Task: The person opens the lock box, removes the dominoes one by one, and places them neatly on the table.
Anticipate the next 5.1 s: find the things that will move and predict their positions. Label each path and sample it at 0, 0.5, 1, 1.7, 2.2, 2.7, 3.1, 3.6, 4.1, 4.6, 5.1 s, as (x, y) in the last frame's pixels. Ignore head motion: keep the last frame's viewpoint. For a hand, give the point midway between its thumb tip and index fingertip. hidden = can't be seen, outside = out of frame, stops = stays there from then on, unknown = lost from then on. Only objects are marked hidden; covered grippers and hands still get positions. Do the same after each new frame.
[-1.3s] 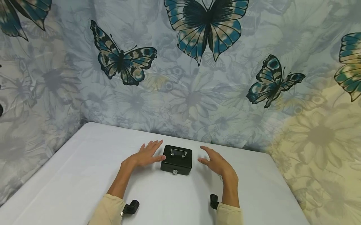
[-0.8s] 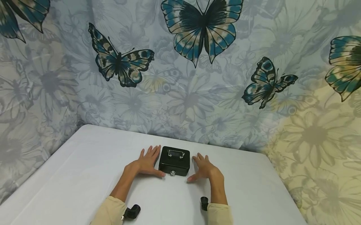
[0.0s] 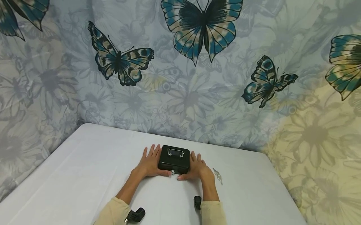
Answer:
small silver keys on a ring: (218, 176) (218, 176) (218, 176) (218, 176) (218, 176) (218, 176) (218, 176) (218, 176) (218, 176) (217, 173) (214, 167)
right hand: (189, 166) (189, 165) (188, 162) (195, 158) (218, 161) (224, 169) (223, 174) (223, 175) (223, 174) (223, 175) (220, 170)

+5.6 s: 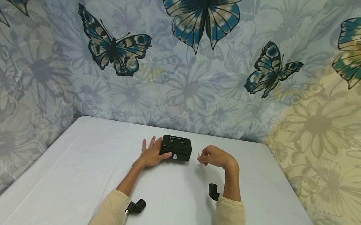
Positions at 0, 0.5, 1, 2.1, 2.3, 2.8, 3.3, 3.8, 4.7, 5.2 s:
small silver keys on a ring: (200, 161) (183, 165) (176, 166) (174, 161) (174, 162) (173, 161) (172, 160) (172, 159) (174, 159) (173, 162)
right hand: (206, 164) (190, 168) (183, 168) (180, 163) (180, 163) (180, 162) (179, 161) (179, 161) (179, 161) (189, 158)

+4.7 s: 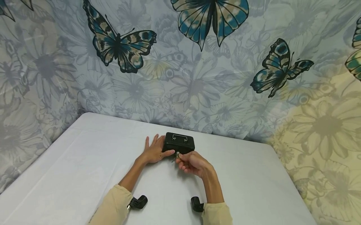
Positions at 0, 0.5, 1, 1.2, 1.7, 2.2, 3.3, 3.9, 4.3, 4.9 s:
small silver keys on a ring: (177, 157) (176, 161) (174, 166) stops
left hand: (175, 143) (173, 145) (173, 150) stops
right hand: (182, 160) (192, 157) (210, 145) (210, 141) (202, 140) (191, 151) (191, 148) (195, 136) (200, 128) (201, 132)

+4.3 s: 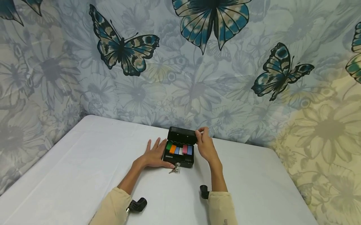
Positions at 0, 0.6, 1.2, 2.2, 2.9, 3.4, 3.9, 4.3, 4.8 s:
right hand: (201, 131) (203, 135) (203, 135) (202, 141) (192, 145) (190, 147) stops

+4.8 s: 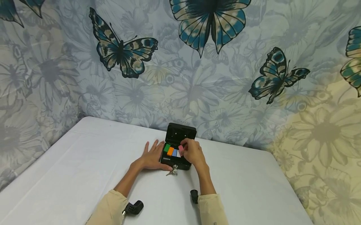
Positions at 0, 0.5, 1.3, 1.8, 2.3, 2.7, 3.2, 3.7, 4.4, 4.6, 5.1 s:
pink domino: (181, 150) (188, 146) (205, 155) (207, 162) stops
right hand: (186, 149) (194, 146) (211, 155) (214, 161) (213, 162) (213, 163) (214, 161) (209, 155) (198, 151) (197, 150) (192, 148)

